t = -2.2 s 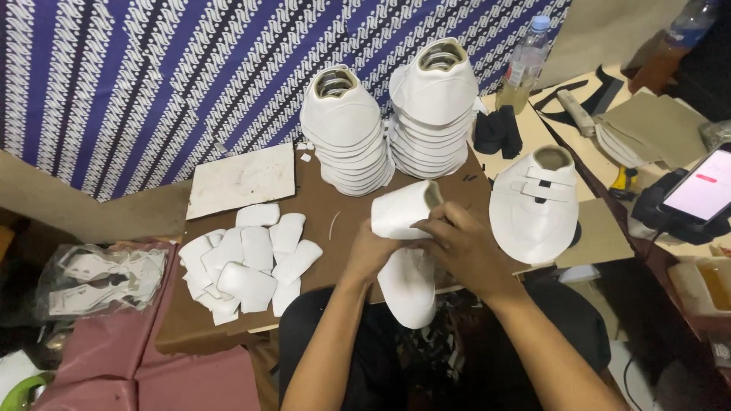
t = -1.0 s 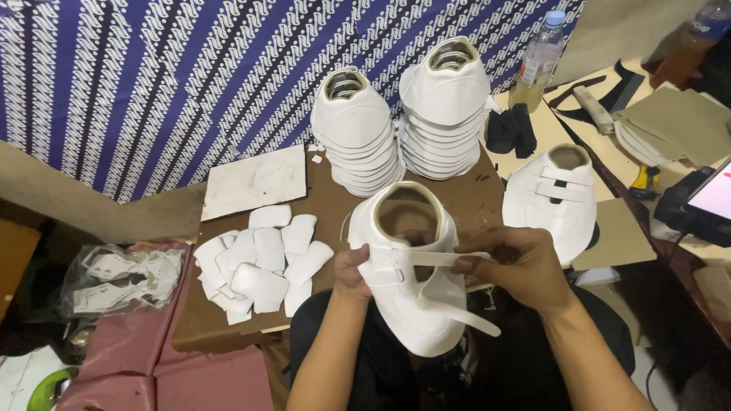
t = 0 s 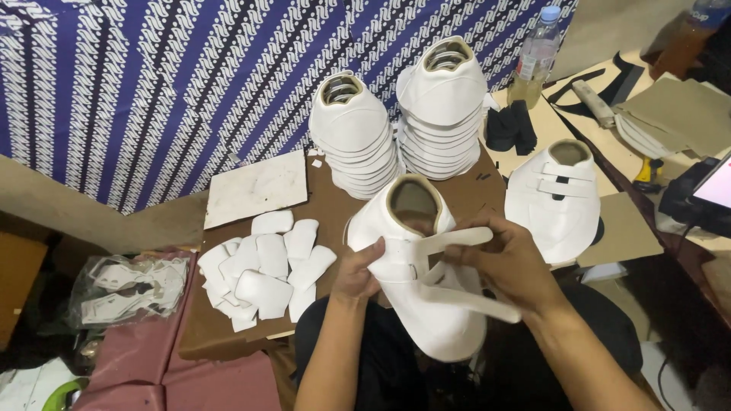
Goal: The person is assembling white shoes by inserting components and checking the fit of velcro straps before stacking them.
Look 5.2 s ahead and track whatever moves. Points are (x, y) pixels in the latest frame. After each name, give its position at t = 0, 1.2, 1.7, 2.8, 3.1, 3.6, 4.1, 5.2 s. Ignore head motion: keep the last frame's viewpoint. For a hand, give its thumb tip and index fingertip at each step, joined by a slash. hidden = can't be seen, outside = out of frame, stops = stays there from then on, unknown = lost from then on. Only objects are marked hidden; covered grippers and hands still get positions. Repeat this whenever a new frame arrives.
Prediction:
white shoe upper with velcro straps: (416, 272) (413, 287) (414, 292) (448, 216) (460, 226) (440, 218) (461, 212) (464, 204)
left hand: (380, 243)/(394, 208) (361, 253)/(387, 225) (353, 254)/(384, 235) (431, 233)/(425, 254) (422, 226)/(415, 257) (400, 222)/(373, 243) (407, 227)/(389, 242) (410, 239)/(410, 269)
right hand: (449, 251)/(448, 228) (451, 269)/(444, 256) (451, 265)/(447, 247) (456, 239)/(439, 233) (438, 265)/(431, 260) (417, 287)/(408, 281) (423, 280)/(407, 272) (430, 258)/(439, 254)

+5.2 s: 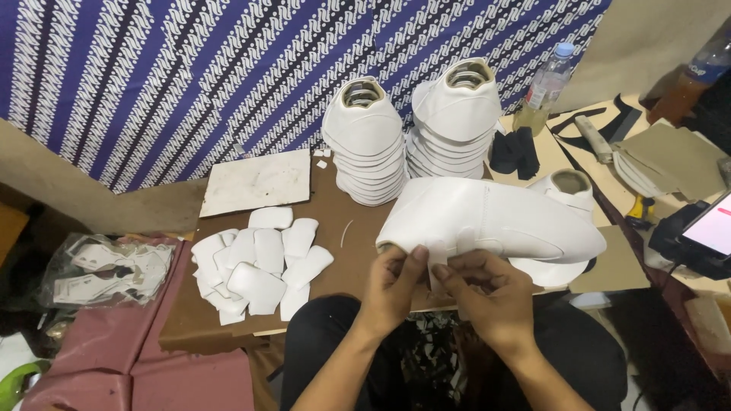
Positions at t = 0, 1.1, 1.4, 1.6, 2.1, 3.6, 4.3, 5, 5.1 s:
white shoe upper with velcro straps: (480, 220) (448, 203) (449, 212) (450, 203) (463, 208) (443, 272) (451, 286) stops
left hand: (423, 249)/(421, 278) (403, 229)/(384, 275) (397, 224)/(385, 262) (415, 238)/(388, 258) (437, 265)/(398, 214) (407, 291)/(411, 232) (424, 294)/(431, 256) (430, 285)/(435, 242) (432, 283)/(435, 242)
right hand: (440, 270)/(449, 267) (426, 273)/(429, 255) (419, 271)/(417, 255) (435, 261)/(435, 244) (439, 258)/(442, 251) (465, 237)/(458, 237) (450, 251)/(457, 237) (441, 249)/(447, 237) (434, 250)/(441, 240)

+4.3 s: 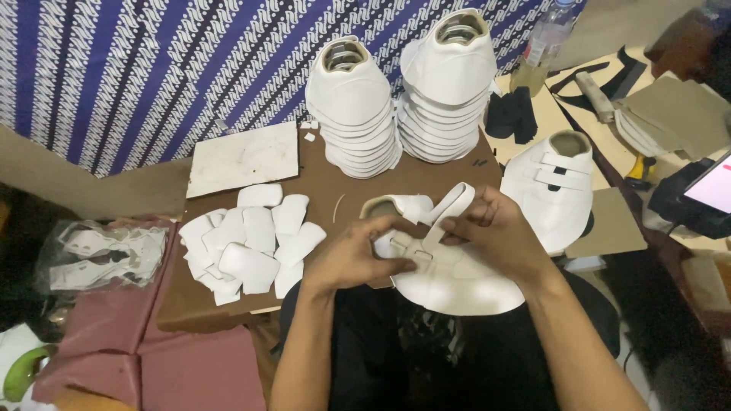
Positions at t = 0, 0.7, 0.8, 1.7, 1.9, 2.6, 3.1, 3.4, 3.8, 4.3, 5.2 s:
white shoe upper with velcro straps: (443, 260) (442, 263) (442, 263) (431, 236) (444, 230) (451, 242) (464, 176) (462, 184) (458, 185) (453, 193) (431, 184)
left hand: (415, 270)/(421, 230) (421, 260)/(425, 216) (423, 258)/(426, 215) (412, 245)/(400, 190) (412, 237)/(397, 185) (404, 220)/(392, 226) (427, 179)/(421, 178) (444, 191)/(432, 214) (434, 208)/(433, 227) (431, 204)/(430, 228) (398, 179)/(385, 189)
right hand: (442, 224)/(449, 209) (432, 222)/(439, 209) (424, 224)/(432, 213) (438, 254)/(444, 210) (421, 267)/(409, 234) (440, 212)/(447, 220) (431, 250)/(423, 240) (445, 228)/(444, 220) (442, 217)/(443, 218) (432, 223)/(433, 224) (423, 235)/(422, 226)

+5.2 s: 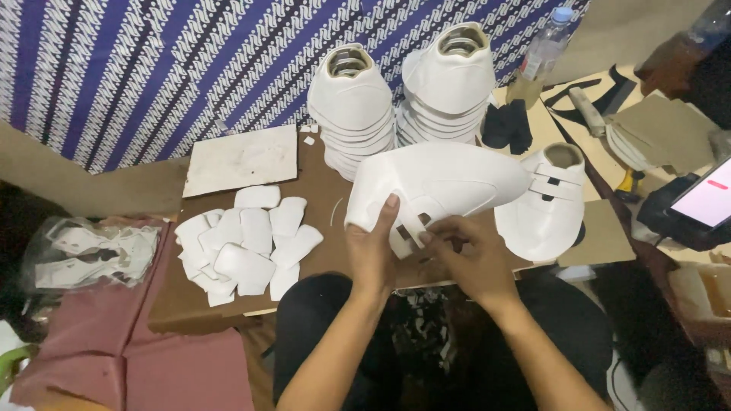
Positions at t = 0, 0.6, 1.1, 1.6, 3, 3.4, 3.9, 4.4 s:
white shoe upper with velcro straps: (432, 190) (416, 185) (453, 251) (467, 255) (488, 254) (550, 217) (575, 173) (571, 192)
left hand: (401, 183)/(387, 193) (421, 203)/(369, 188) (437, 265)/(409, 236) (451, 276)/(440, 242) (432, 218)/(450, 208) (488, 170)/(501, 176) (537, 130)/(529, 132) (530, 150)/(525, 155)
right hand: (422, 239)/(421, 231) (428, 238)/(428, 222) (425, 226)/(440, 198) (462, 195)/(463, 197) (530, 234)/(510, 197) (585, 191)/(574, 172) (603, 161)/(603, 151) (585, 194)/(590, 177)

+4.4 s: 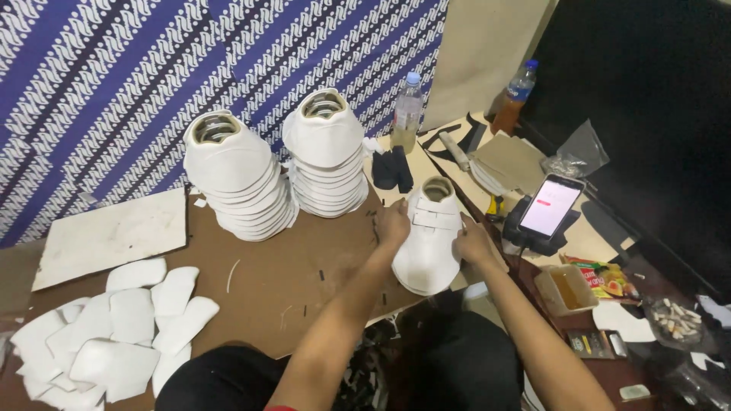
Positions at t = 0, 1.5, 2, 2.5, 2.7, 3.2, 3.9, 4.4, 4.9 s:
white shoe upper with velcro straps: (431, 235) (407, 238) stops
white shoe upper with velcro straps: (323, 129) (313, 129) (298, 223) (334, 259) (335, 260) (317, 280) (320, 270) (304, 248) (345, 315)
left hand: (401, 198)/(401, 201) (284, 246)/(290, 238) (250, 252)/(260, 213) (289, 301)/(288, 244) (305, 293)/(305, 247) (300, 270)/(280, 232) (291, 264)/(291, 273) (300, 288)/(293, 274) (323, 285)/(335, 274)
right hand: (456, 230)/(458, 214) (308, 125)/(311, 109) (318, 302)/(318, 298) (334, 293)/(334, 244) (328, 280)/(317, 247) (306, 299)/(304, 284) (313, 275)/(323, 234) (294, 269)/(342, 242) (341, 315)/(340, 275)

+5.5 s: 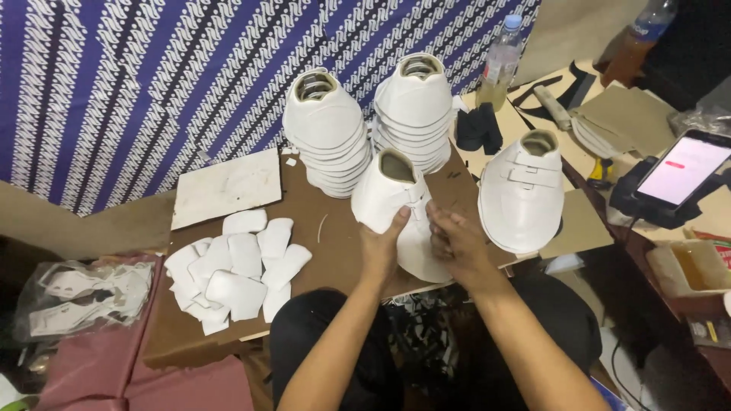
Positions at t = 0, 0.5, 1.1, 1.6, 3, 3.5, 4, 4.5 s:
white shoe upper with velcro straps: (404, 215) (406, 215) (403, 216) (401, 264) (427, 280) (442, 255) (491, 220) (533, 161)
left hand: (417, 199)/(393, 198) (419, 204)/(403, 198) (404, 200)/(388, 185) (399, 227)/(394, 202) (390, 223)/(409, 216) (392, 205)/(428, 198) (457, 189)/(459, 183) (506, 143)/(495, 145)
right hand: (430, 203)/(434, 223) (426, 196)/(442, 222) (419, 203)/(426, 233) (410, 235)/(428, 233) (461, 239)/(469, 183) (482, 202)/(447, 204) (537, 185)/(524, 172) (573, 120)/(564, 136)

